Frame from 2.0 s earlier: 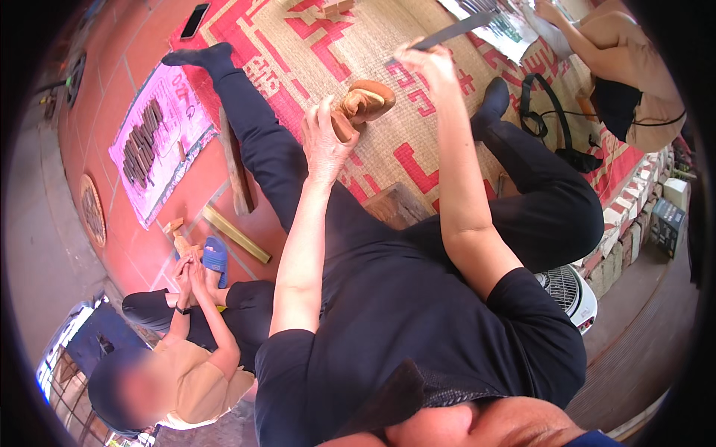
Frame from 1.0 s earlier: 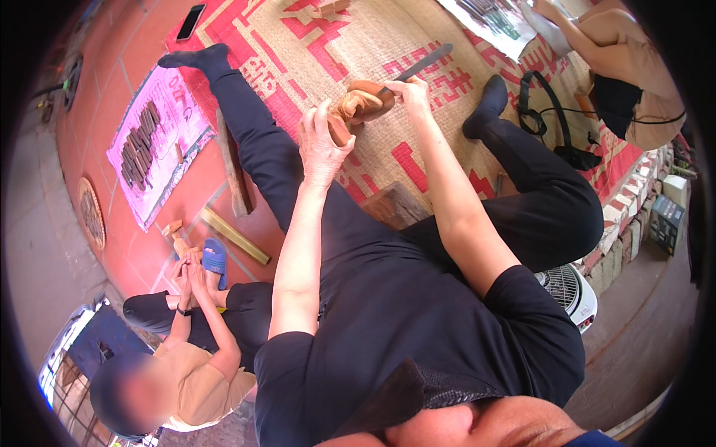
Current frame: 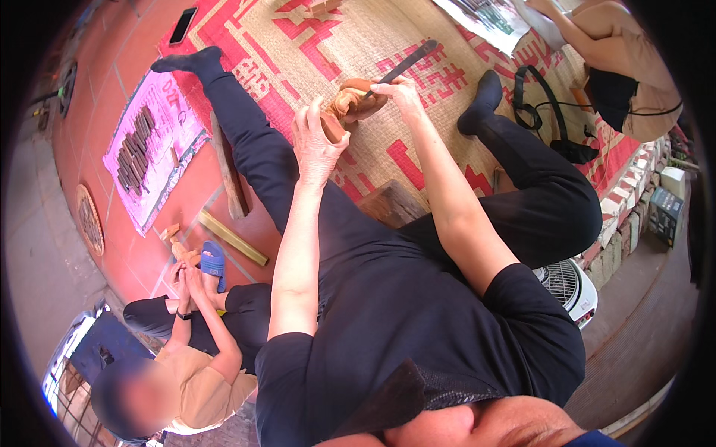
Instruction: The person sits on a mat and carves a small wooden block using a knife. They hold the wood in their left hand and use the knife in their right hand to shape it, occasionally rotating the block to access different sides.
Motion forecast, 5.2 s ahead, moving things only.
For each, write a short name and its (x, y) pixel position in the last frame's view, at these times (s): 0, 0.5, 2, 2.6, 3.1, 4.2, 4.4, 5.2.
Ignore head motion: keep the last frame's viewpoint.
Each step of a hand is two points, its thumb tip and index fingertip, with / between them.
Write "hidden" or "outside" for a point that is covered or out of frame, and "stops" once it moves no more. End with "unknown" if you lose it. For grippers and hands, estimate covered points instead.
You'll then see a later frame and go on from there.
long flat carving knife: (403, 66) (416, 74) (420, 77) (415, 74) (416, 79) (414, 81) (406, 75) (406, 77)

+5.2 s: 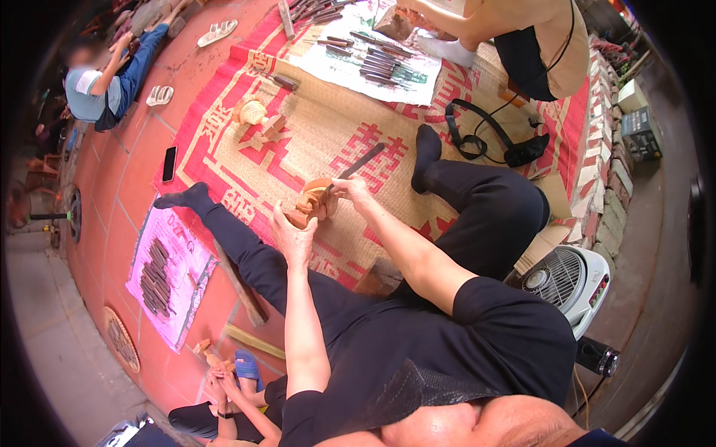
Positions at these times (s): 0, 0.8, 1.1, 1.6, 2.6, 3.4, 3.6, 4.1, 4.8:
carved wooden figurine: (311, 202) (320, 209) (323, 213) (321, 213) stops
left hand: (314, 220)/(278, 203) (306, 206)/(281, 209) (312, 209)/(286, 211) (310, 210)/(288, 211) (301, 213)/(285, 214) stops

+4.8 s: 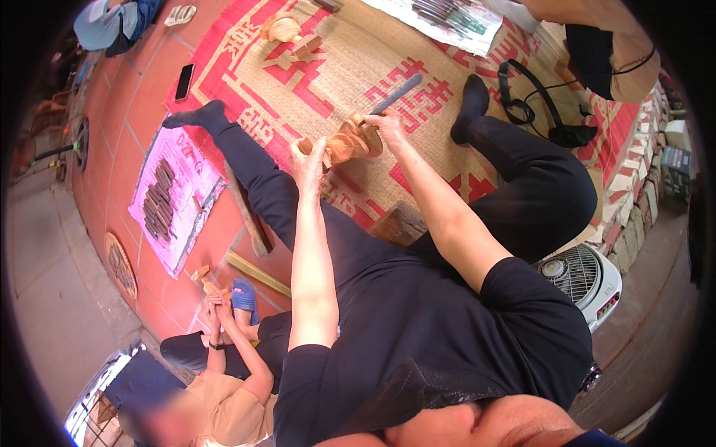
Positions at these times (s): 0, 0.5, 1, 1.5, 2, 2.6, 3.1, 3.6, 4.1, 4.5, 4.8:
carved wooden figurine: (341, 144) (338, 146) (338, 146) (338, 146) (340, 144) (337, 145) (339, 145) (336, 146) (337, 146) (323, 138) (272, 104)
long flat carving knife: (392, 98) (386, 98) (380, 98) (384, 98) (387, 96) (380, 95) (390, 97) (379, 97) (383, 94) (377, 91) (367, 40)
left hand: (324, 137)/(306, 140) (318, 139)/(305, 142) (317, 140)/(304, 144) (318, 139)/(304, 143) (320, 137)/(307, 142) (319, 137)/(306, 142) (319, 137)/(306, 143) (316, 138)/(305, 144) (316, 140)/(303, 144) (298, 137)/(275, 126) (314, 149)/(244, 94)
right hand: (365, 118)/(366, 115) (363, 121)/(362, 114) (358, 122)/(359, 118) (360, 120)/(362, 115) (362, 119)/(363, 115) (360, 121)/(360, 118) (362, 118)/(365, 116) (357, 123)/(358, 120) (359, 118)/(362, 117) (355, 111)/(356, 106) (336, 74)/(332, 61)

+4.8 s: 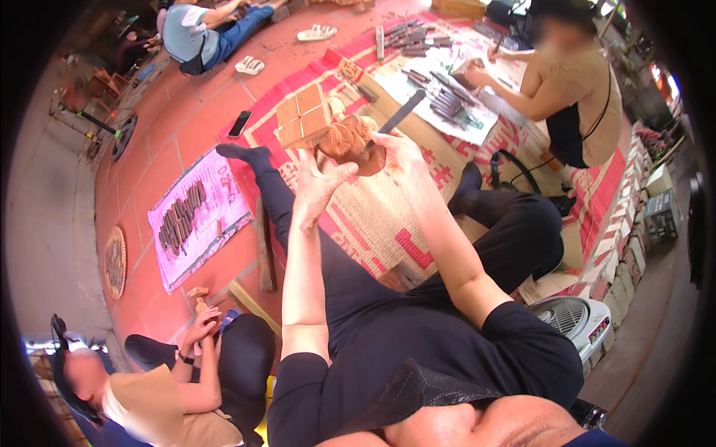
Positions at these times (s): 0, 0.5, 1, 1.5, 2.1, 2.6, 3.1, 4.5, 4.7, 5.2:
carved wooden figurine: (336, 134) (304, 155) (286, 180) (302, 133) (314, 75) (324, 74) (322, 80) (321, 84) stops
long flat carving knife: (397, 116) (412, 82) (428, 127) (424, 76) (403, 16) (414, 28) (402, 34) (408, 29) (393, 32) (395, 30)
left hand: (355, 169)/(318, 124) (322, 169)/(288, 129) (281, 189)/(262, 164) (300, 139)/(275, 116) (313, 75)/(296, 62) (326, 74)/(313, 61) (325, 80)/(311, 68) stops
right hand: (373, 135)/(372, 127) (378, 121)/(372, 101) (357, 151)/(355, 141) (355, 109)/(361, 95) (358, 37)/(361, 30) (370, 43)/(371, 37) (360, 56)/(362, 47) (364, 53)/(362, 48) (352, 57)/(352, 50) (358, 55)/(355, 49)

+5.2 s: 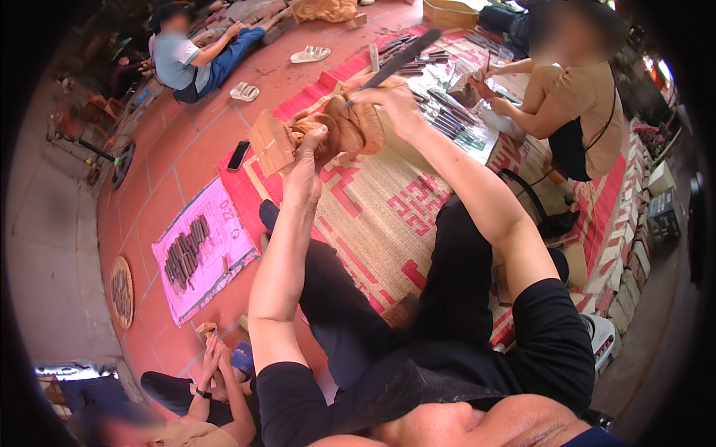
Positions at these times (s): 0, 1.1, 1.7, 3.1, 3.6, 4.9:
carved wooden figurine: (320, 131) (318, 134) (305, 142) (353, 240) (363, 228) (372, 248)
long flat carving knife: (395, 64) (389, 77) (419, 64) (409, 194) (418, 192) (419, 205)
left hand: (321, 130)/(306, 114) (329, 131)/(310, 116) (311, 134)/(296, 122) (361, 240)/(347, 234) (370, 228)/(356, 217) (381, 246)/(367, 239)
right hand: (357, 95)/(353, 86) (358, 103)/(351, 92) (384, 87)/(379, 84) (383, 214)/(383, 210) (393, 211)/(391, 209) (399, 224)/(400, 222)

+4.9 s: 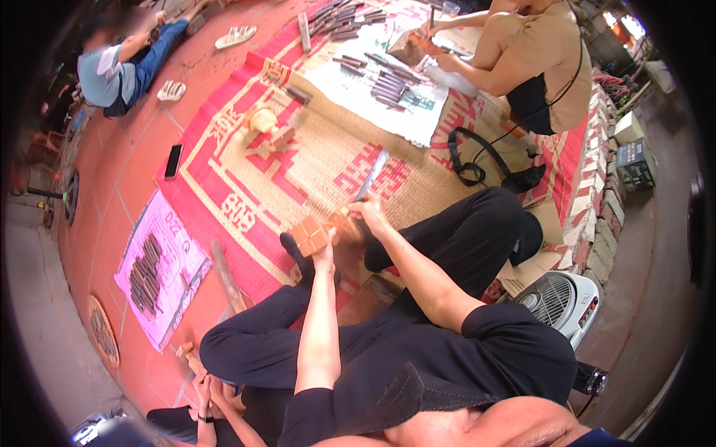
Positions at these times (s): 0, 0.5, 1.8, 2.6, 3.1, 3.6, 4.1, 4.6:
long flat carving knife: (370, 179) (371, 177) (364, 191) stops

